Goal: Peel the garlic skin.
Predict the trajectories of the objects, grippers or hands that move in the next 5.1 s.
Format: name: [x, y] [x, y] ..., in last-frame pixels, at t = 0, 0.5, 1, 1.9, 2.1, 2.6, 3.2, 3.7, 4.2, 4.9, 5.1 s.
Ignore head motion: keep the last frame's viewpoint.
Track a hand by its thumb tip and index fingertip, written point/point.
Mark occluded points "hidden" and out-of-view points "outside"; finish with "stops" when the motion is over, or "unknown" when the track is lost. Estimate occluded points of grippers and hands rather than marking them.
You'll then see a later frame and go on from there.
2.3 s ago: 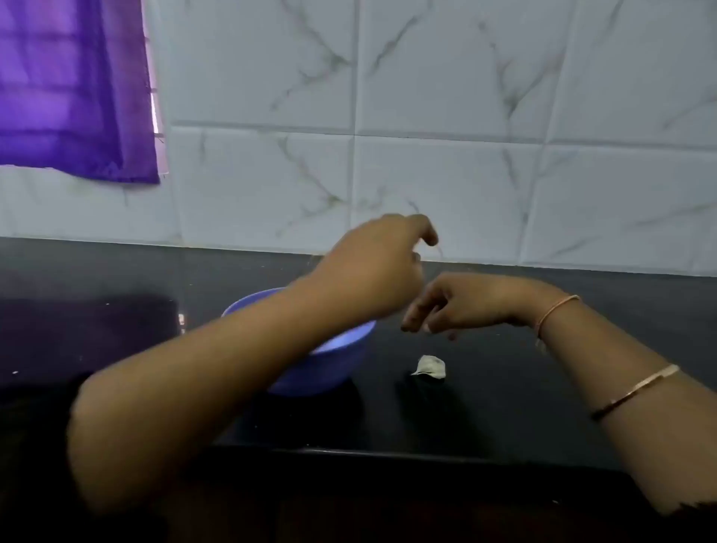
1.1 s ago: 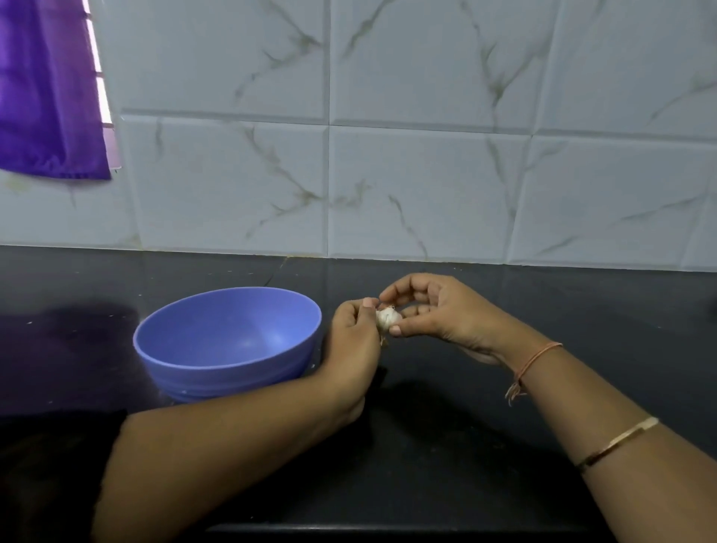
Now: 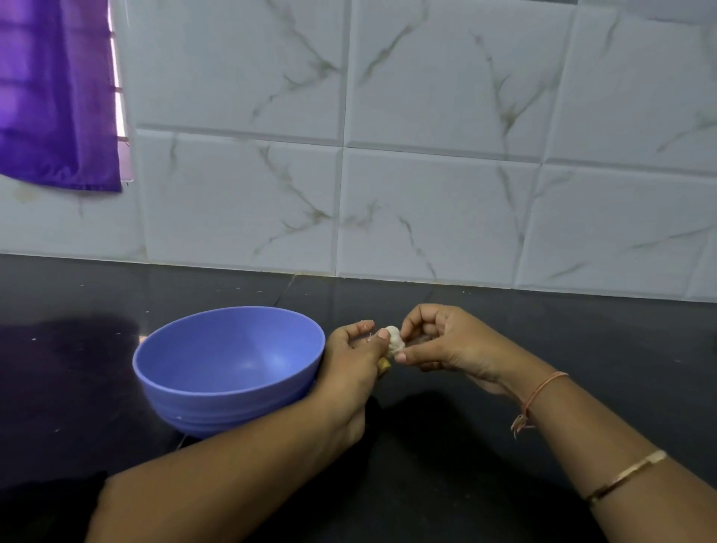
white garlic clove: [392, 340] [397, 329] [387, 324] [385, 335] [385, 337] [391, 337] [391, 330] [392, 329] [395, 328] [383, 334] [383, 328]
left hand: [386, 329]/[378, 321] [393, 324]/[392, 323] [392, 324]/[398, 314] [394, 335]/[389, 327] [398, 337]/[392, 328] [408, 338]/[400, 328] [400, 332]/[401, 325] [395, 328]/[405, 326] [390, 323]/[403, 331] [394, 337]/[392, 321] [390, 328]/[397, 322]
right hand: [392, 360]/[398, 338] [392, 355]/[391, 336] [396, 324]/[382, 329] [398, 335]/[392, 336] [389, 326]/[383, 338] [394, 326]/[388, 339] [394, 318]/[390, 330] [392, 314]/[386, 329] [394, 310]/[389, 324] [409, 334]/[396, 333] [393, 337]/[382, 332]

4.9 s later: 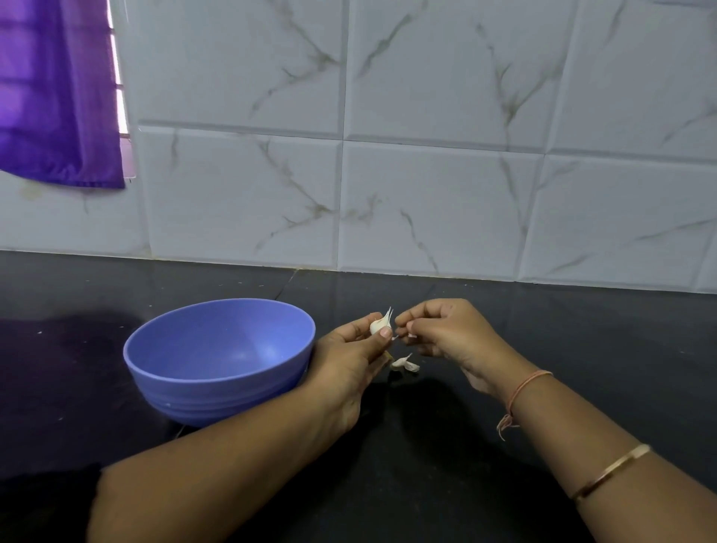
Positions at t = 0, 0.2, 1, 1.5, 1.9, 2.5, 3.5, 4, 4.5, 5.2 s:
white garlic clove: [381, 326] [381, 320] [384, 320] [376, 325] [383, 323] [391, 321] [392, 316] [388, 328] [393, 319] [393, 329]
left hand: [392, 328]/[390, 313] [388, 320]/[394, 314] [388, 320]/[397, 313] [383, 328]/[391, 319] [390, 327]/[394, 317] [394, 323]/[402, 319] [398, 317]/[404, 320] [406, 331]/[399, 318] [397, 322]/[407, 322] [391, 317]/[406, 327]
right hand: [407, 325]/[394, 324] [391, 329]/[380, 324] [390, 325]/[381, 322] [403, 327]/[394, 330] [395, 300]/[397, 328] [388, 310]/[391, 327] [393, 301]/[391, 325] [381, 309]/[386, 328] [387, 300]/[389, 318] [390, 298]/[399, 316]

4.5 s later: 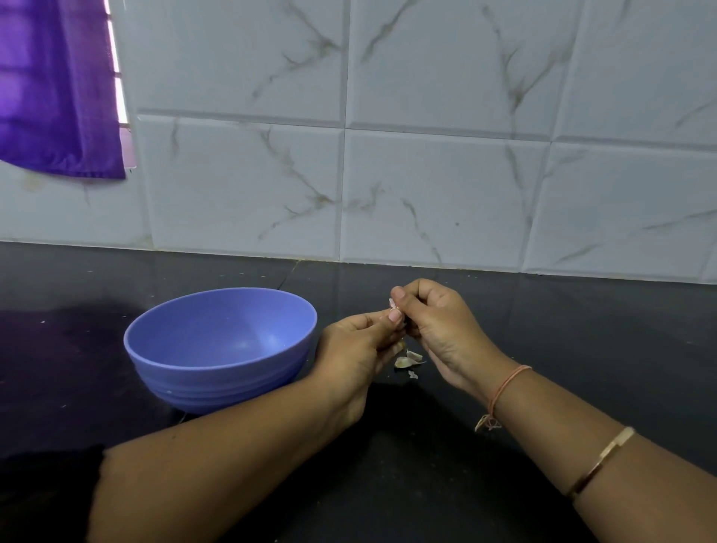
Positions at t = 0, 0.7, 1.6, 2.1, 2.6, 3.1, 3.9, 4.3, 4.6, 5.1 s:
left hand: [400, 311]/[410, 311] [394, 306]/[409, 316] [383, 284]/[407, 289] [384, 296]/[413, 312] [372, 298]/[401, 310] [383, 302]/[394, 296] [393, 293]/[411, 318] [370, 287]/[400, 302] [379, 291]/[405, 313] [389, 301]/[402, 305]
right hand: [390, 289]/[391, 307] [392, 287]/[401, 306] [386, 305]/[378, 293] [388, 312]/[377, 314] [381, 310]/[367, 308] [401, 315]/[394, 308] [396, 294]/[388, 300] [388, 298]/[375, 305] [395, 300]/[387, 303] [403, 294]/[407, 303]

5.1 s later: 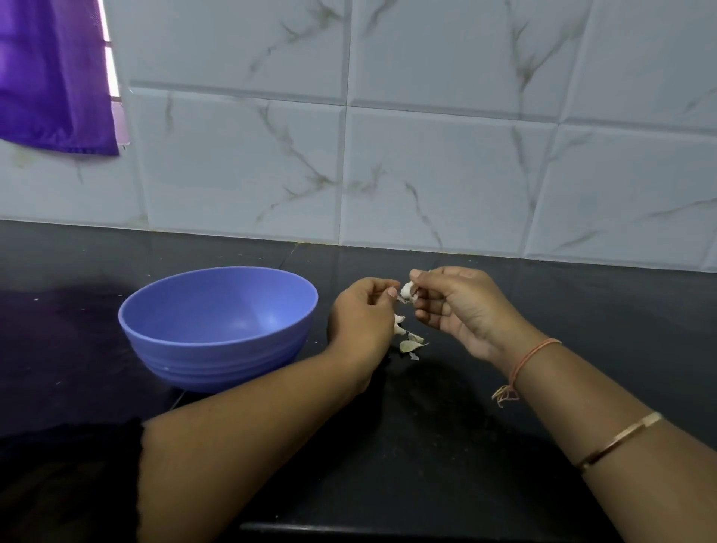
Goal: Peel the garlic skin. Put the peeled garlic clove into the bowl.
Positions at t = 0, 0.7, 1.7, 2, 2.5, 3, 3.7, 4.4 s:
left hand: [391, 283]/[404, 286] [402, 280]/[410, 280] [395, 292]/[394, 273] [387, 296]/[391, 277] [396, 279]/[401, 285] [405, 284]/[411, 287] [410, 278]/[413, 280] [401, 280]/[401, 276]
right hand: [406, 275]/[410, 284] [400, 287]/[398, 286] [406, 292]/[402, 285] [412, 290]/[404, 291] [404, 292]/[392, 286] [406, 300]/[403, 283] [405, 294]/[412, 287] [413, 274]/[403, 269]

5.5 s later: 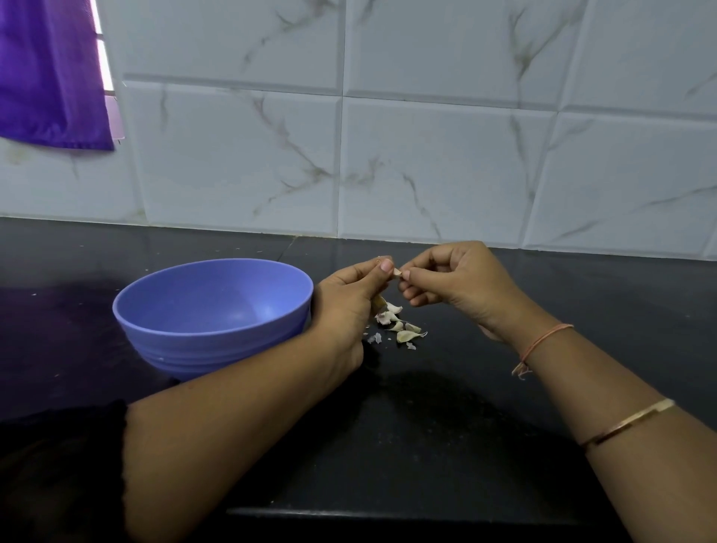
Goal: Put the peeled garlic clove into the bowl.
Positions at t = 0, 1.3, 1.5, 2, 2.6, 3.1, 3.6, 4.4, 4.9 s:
left hand: [394, 260]/[394, 259] [402, 269]/[404, 264] [405, 275]/[412, 267] [397, 264]/[395, 266] [398, 265]/[398, 269] [397, 266]/[398, 270] [408, 267]/[414, 265] [403, 269]/[404, 267] [397, 258]/[395, 261]
right hand: [403, 276]/[399, 280] [411, 271]/[410, 279] [418, 262]/[419, 271] [418, 275]/[415, 270] [403, 278]/[396, 279] [401, 280]/[400, 283] [413, 268]/[409, 273] [414, 287]/[415, 279] [402, 282]/[396, 277]

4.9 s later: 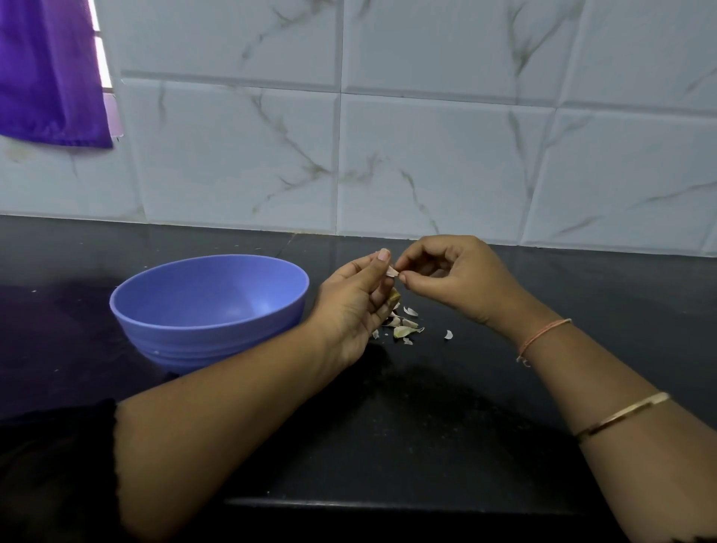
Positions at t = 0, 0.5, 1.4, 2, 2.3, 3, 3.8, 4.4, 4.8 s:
white garlic clove: [392, 272] [388, 276] [402, 280] [392, 273] [394, 271] [399, 259] [397, 264] [403, 259] [406, 256]
left hand: [394, 254]/[392, 257] [390, 257]/[389, 266] [406, 265]/[412, 264] [388, 263]/[390, 261] [390, 265]/[393, 261] [400, 262]/[400, 255] [396, 267]/[397, 262] [400, 262]/[405, 265] [403, 257]/[410, 260]
right hand: [399, 278]/[393, 273] [397, 276]/[391, 280] [424, 248]/[426, 258] [413, 275]/[409, 268] [392, 281]/[398, 270] [405, 265]/[398, 255] [403, 265]/[400, 270] [406, 263]/[408, 267] [413, 258]/[418, 267]

